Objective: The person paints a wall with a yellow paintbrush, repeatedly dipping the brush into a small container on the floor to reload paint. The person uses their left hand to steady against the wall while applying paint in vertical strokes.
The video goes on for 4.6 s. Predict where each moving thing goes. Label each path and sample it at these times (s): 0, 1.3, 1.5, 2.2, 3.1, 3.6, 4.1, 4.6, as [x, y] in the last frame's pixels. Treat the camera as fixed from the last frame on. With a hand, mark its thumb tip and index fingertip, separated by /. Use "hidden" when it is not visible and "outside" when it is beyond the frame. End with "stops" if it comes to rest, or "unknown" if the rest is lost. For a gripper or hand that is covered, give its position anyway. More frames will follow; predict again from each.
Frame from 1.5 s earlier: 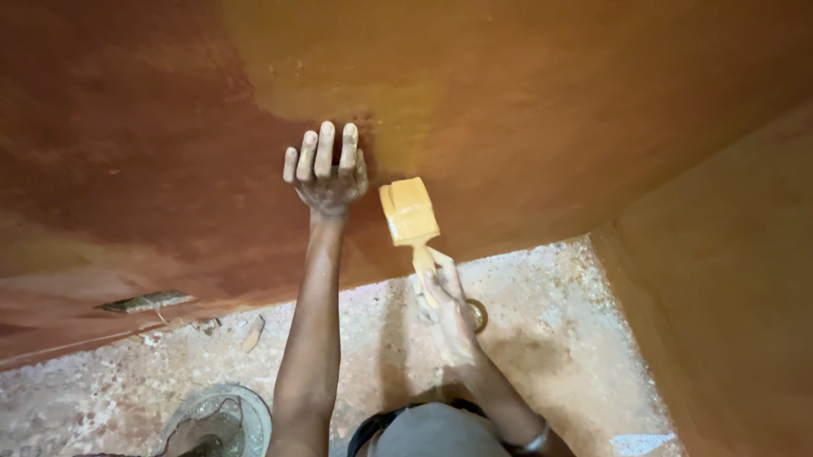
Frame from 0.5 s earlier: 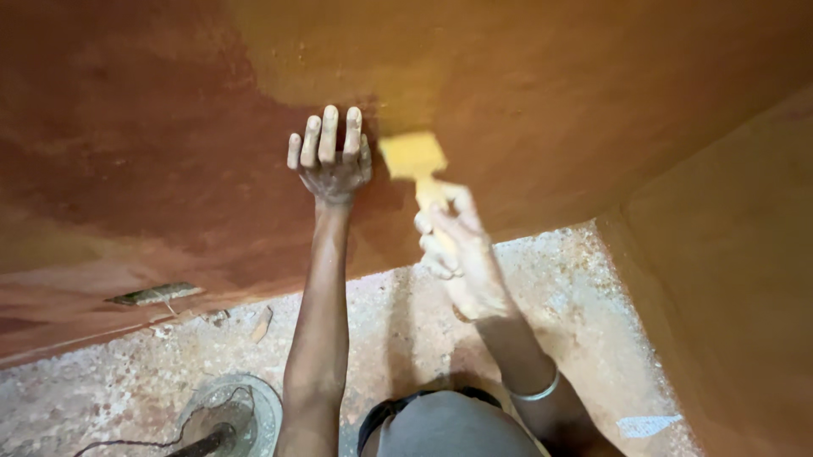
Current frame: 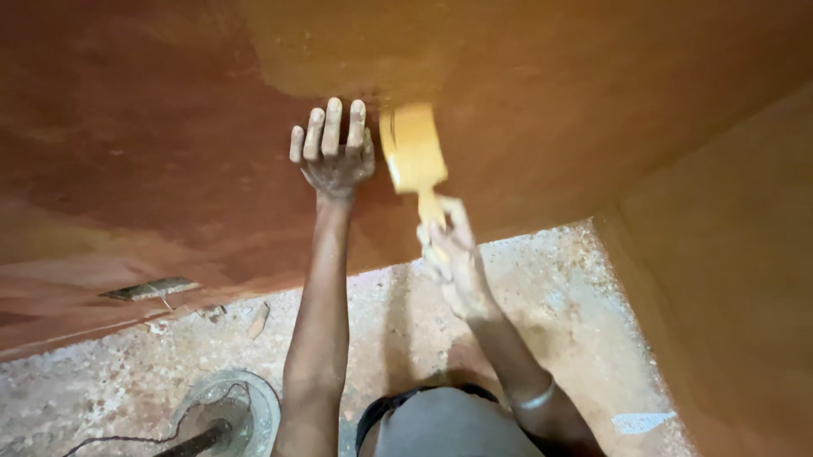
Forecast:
yellow paintbrush: [422, 180] [429, 180] [452, 124] [461, 160] [454, 141] [417, 238] [453, 90] [419, 207]
right hand: [435, 220]/[430, 202] [444, 219]/[442, 207] [471, 192]/[463, 175] [475, 209]/[475, 199] [474, 210]/[471, 192] [429, 259]/[428, 252] [469, 170]/[470, 144] [434, 240]/[434, 232]

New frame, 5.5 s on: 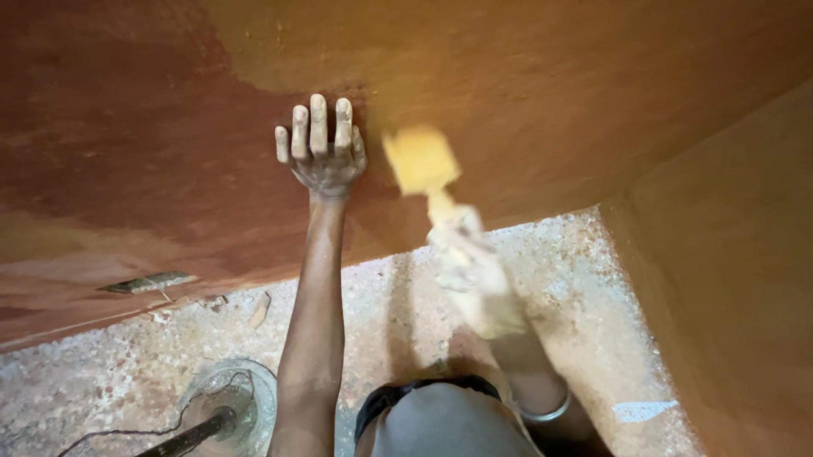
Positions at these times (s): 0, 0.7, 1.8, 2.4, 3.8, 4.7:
yellow paintbrush: [432, 185] [426, 239] [435, 196] [430, 241] [425, 214] [415, 255]
left hand: [350, 123]/[343, 99] [351, 122]/[345, 99] [349, 121]/[342, 98] [374, 206]/[356, 158] [377, 219]/[361, 167] [375, 216]/[362, 169]
right hand: [451, 230]/[456, 224] [439, 259]/[439, 250] [447, 227]/[455, 223] [438, 262]/[442, 257] [436, 243]/[433, 240] [420, 269]/[419, 265]

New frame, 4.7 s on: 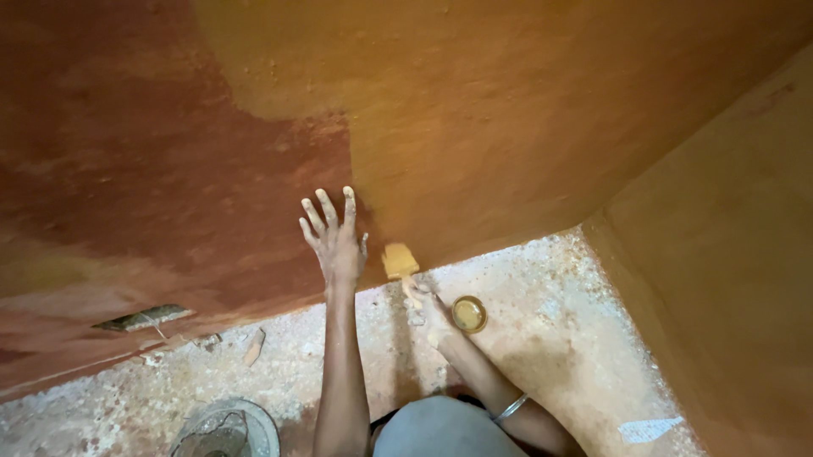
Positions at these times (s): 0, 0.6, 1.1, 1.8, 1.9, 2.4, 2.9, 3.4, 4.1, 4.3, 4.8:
yellow paintbrush: [404, 272] [400, 238] [411, 211] [410, 214] [421, 202] [421, 240] [401, 272] [406, 208] [401, 221] [394, 269] [395, 239]
left hand: [364, 235]/[348, 189] [362, 241]/[349, 193] [357, 254]/[347, 205] [365, 254]/[348, 205] [369, 254]/[348, 205] [370, 262]/[352, 212] [364, 264]/[353, 214] stops
right hand: [409, 285]/[408, 281] [409, 265]/[408, 265] [423, 255]/[419, 248] [425, 255]/[422, 250] [434, 243]/[428, 237] [427, 265]/[429, 267] [408, 286]/[408, 284] [422, 254]/[416, 244] [415, 265]/[412, 255] [404, 289]/[401, 284] [406, 275]/[403, 264]

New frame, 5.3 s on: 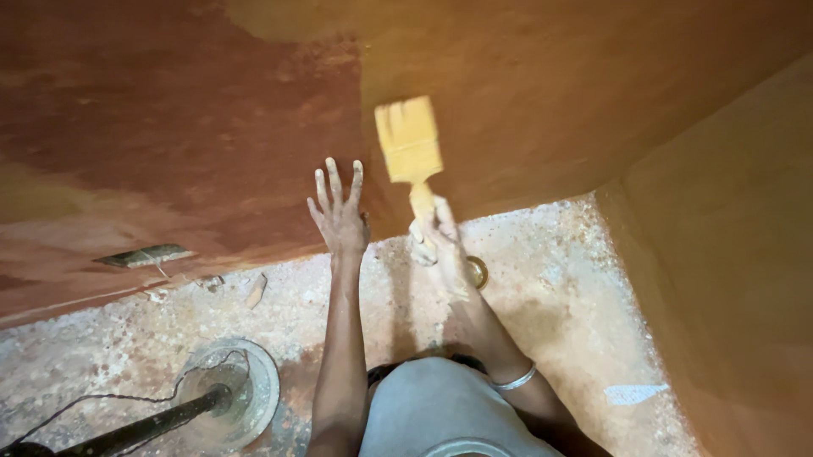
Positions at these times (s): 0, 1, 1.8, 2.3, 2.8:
yellow paintbrush: [417, 173] [401, 204] [410, 238] [446, 121] [421, 207]
left hand: [363, 216]/[359, 164] [365, 217]/[359, 165] [373, 214]/[360, 162] [379, 203]/[361, 157] [380, 209]/[366, 160]
right hand: [427, 223]/[424, 206] [409, 234]/[406, 231] [418, 249]/[413, 244] [465, 188]/[452, 166] [429, 221]/[427, 221]

